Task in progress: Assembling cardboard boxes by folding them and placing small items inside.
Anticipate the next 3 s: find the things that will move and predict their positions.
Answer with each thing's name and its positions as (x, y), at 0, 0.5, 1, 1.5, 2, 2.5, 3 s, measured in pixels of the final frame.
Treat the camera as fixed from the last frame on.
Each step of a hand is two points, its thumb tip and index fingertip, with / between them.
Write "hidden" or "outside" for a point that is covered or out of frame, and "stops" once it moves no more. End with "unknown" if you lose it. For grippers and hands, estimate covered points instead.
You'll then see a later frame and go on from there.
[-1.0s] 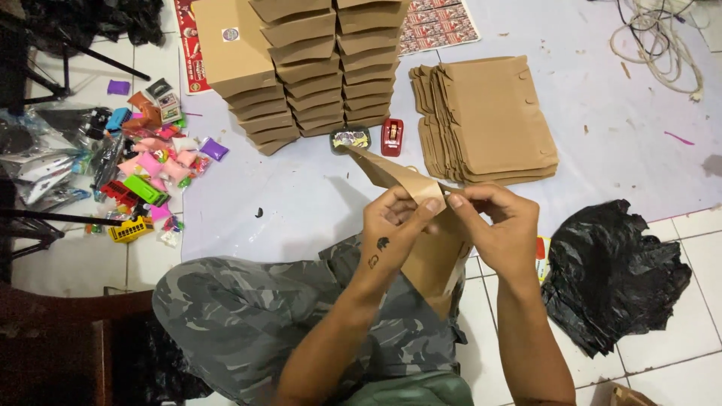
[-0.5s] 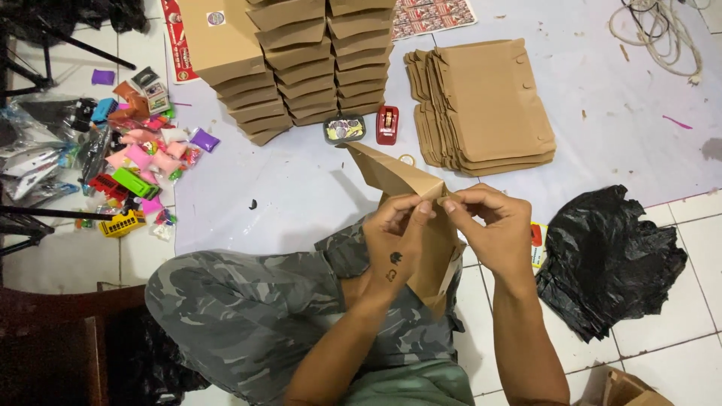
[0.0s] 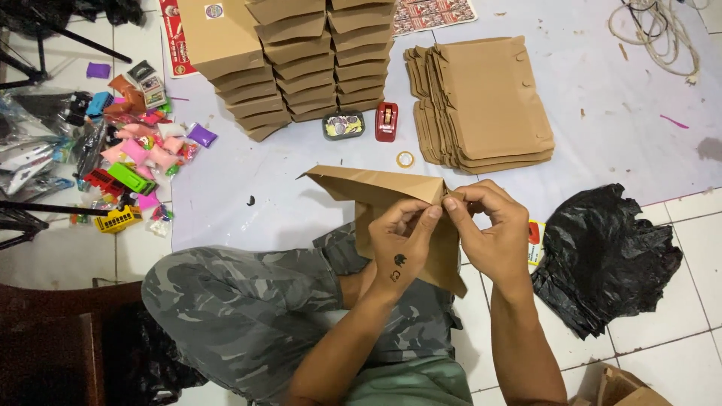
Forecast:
partly folded brown cardboard box: (400, 220) (406, 213) (421, 211) (432, 200) (434, 197) (433, 191) (428, 197)
left hand: (438, 204)/(434, 205) (445, 202)/(446, 196) (463, 196)/(471, 191) (477, 184)/(483, 192) (489, 188)/(499, 179) (495, 186)/(504, 176) (503, 190)/(504, 198)
right hand: (449, 196)/(448, 199) (459, 203)/(452, 198) (476, 196)/(476, 198) (491, 190)/(493, 186) (500, 187)/(507, 186) (507, 186)/(511, 185) (512, 192)/(517, 191)

